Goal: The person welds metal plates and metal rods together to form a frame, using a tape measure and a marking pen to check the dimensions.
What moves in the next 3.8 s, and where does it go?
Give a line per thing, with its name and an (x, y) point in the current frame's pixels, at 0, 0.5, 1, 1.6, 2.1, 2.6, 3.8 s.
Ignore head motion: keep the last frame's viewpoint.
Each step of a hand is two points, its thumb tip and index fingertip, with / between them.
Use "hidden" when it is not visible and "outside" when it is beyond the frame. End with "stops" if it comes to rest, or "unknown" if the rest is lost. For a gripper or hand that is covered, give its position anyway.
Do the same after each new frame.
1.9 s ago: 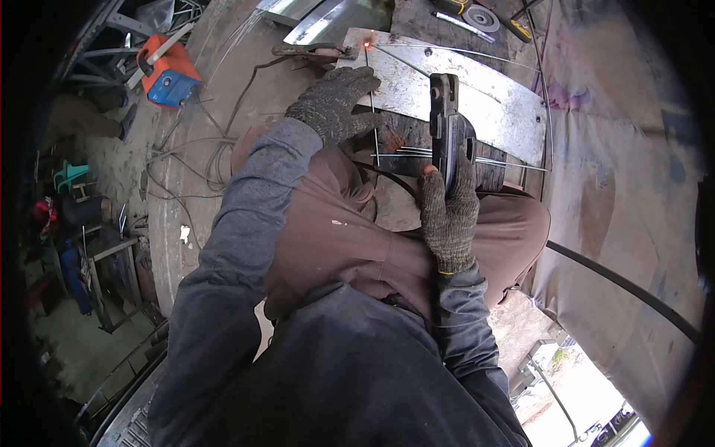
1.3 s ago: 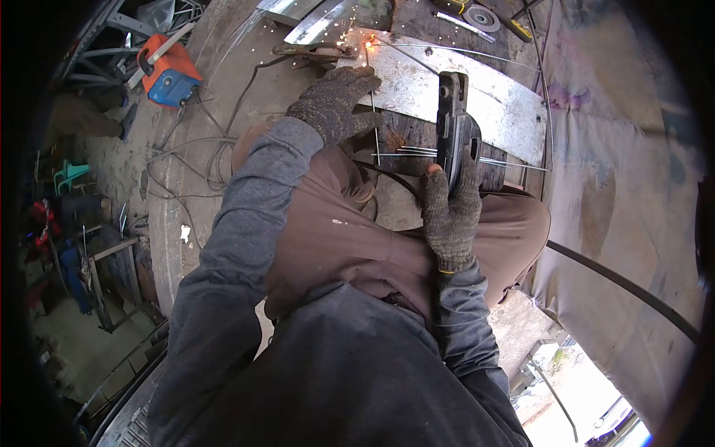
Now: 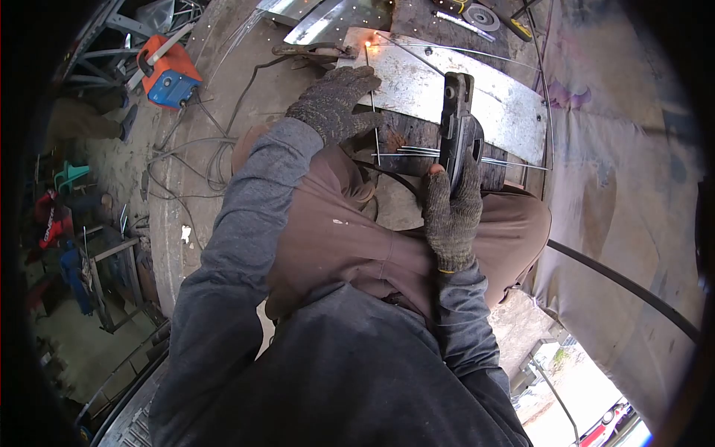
black welding electrode holder with electrode: (458, 129) (464, 134) (495, 143) (509, 150) stops
right hand: (432, 170)/(459, 146) (441, 173)/(460, 157) (462, 177)/(476, 162) (476, 185)/(489, 169) (485, 187)/(483, 182) (477, 187)/(484, 173) (482, 186)/(479, 180)

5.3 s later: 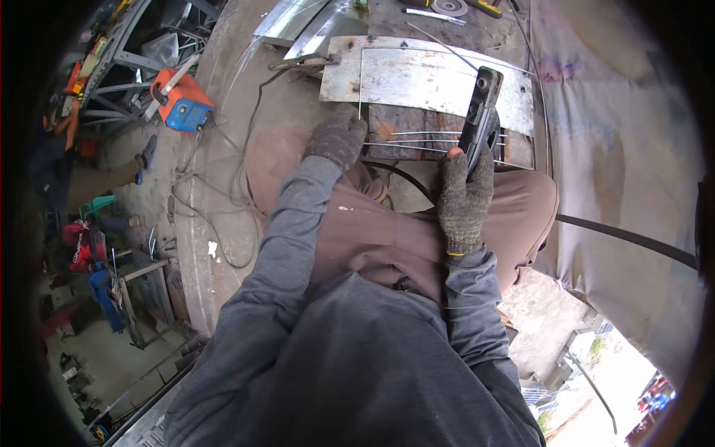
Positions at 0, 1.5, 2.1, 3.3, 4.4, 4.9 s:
black welding electrode holder with electrode: (480, 115) hidden (469, 113) (463, 114) (450, 110) (435, 106)

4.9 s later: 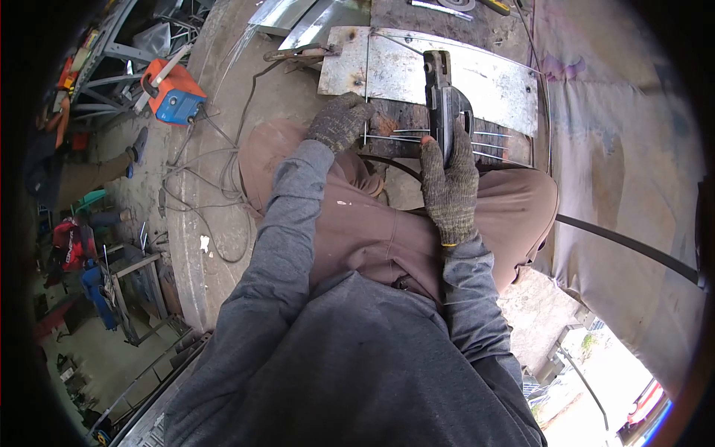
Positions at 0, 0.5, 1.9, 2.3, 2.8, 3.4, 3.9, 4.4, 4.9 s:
black welding electrode holder with electrode: (442, 105) (441, 104) (396, 94) (403, 85) (401, 81) (401, 77) (394, 77) (439, 73) (472, 105)
left hand: (360, 116)/(365, 110) (361, 116)/(364, 111) (368, 112)/(366, 110) stops
right hand: (426, 143)/(454, 121) (425, 142)/(452, 121) (395, 138)/(421, 107) (400, 131)/(424, 103) (401, 128)/(426, 98) (398, 124)/(425, 96) (393, 125)/(422, 92) (426, 122)/(448, 100) (455, 143)/(475, 122)

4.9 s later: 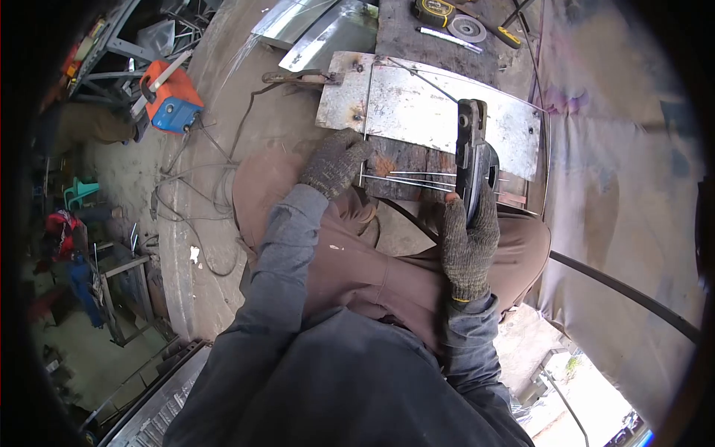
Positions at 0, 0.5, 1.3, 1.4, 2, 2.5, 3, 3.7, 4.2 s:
black welding electrode holder with electrode: (474, 156) (475, 159) (460, 153) (459, 154) (457, 152) (477, 147) (426, 169) (450, 156) (447, 157)
left hand: (368, 149)/(360, 149) (367, 150)/(365, 157) (360, 158)/(361, 154) (358, 161)/(360, 155) (355, 164)/(359, 155) (359, 160)/(360, 152) (359, 157)/(362, 152) (362, 155)/(363, 153) (370, 147)/(367, 152)
right hand: (453, 197)/(475, 174) (453, 197)/(473, 180) (441, 195)/(462, 175) (441, 194)/(462, 175) (442, 191)/(461, 173) (464, 179)/(467, 170) (430, 206)/(452, 173) (434, 197)/(456, 177) (432, 199)/(455, 173)

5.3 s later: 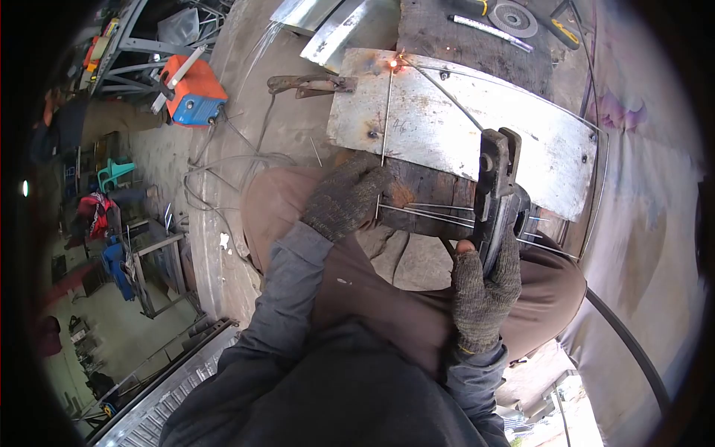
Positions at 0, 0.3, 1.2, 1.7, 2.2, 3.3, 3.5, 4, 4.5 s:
black welding electrode holder with electrode: (497, 197) (510, 197) (513, 196) (499, 196) (497, 196) (522, 204) (537, 221) (556, 233) (577, 266)
right hand: (459, 247)/(489, 222) (466, 247)/(492, 224) (472, 246)/(495, 223) (460, 246)/(488, 220) (458, 244)/(487, 219) (483, 250)/(501, 228) (494, 263)/(512, 242) (502, 269)/(514, 250) (528, 275)/(535, 264)

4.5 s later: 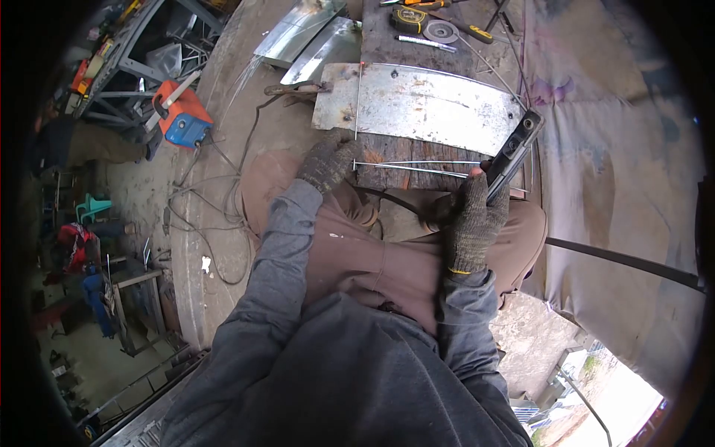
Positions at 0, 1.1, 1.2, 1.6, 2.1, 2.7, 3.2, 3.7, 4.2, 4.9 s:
black welding electrode holder with electrode: (511, 154) (530, 157) (530, 155) (536, 133) (522, 121) (514, 121) (482, 109) (476, 111) stops
rectangular frame of thin metal rods: (356, 116) (352, 107) (353, 106) (352, 106) (362, 89) stops
left hand: (357, 145)/(356, 143) (354, 124)/(353, 123) (355, 125)/(353, 124) (354, 128)/(353, 124) (370, 115)/(364, 96) (363, 109)/(368, 97) (362, 113)/(370, 100) (361, 118)/(375, 117) (367, 116)/(377, 123) (357, 118)/(366, 123)
right hand: (475, 169)/(481, 168) (503, 161)/(503, 166) (500, 161)/(501, 168) (503, 139)/(502, 145) (492, 130)/(494, 137) (485, 132)/(487, 136) (456, 131)/(470, 130) (451, 131)/(469, 132) stops

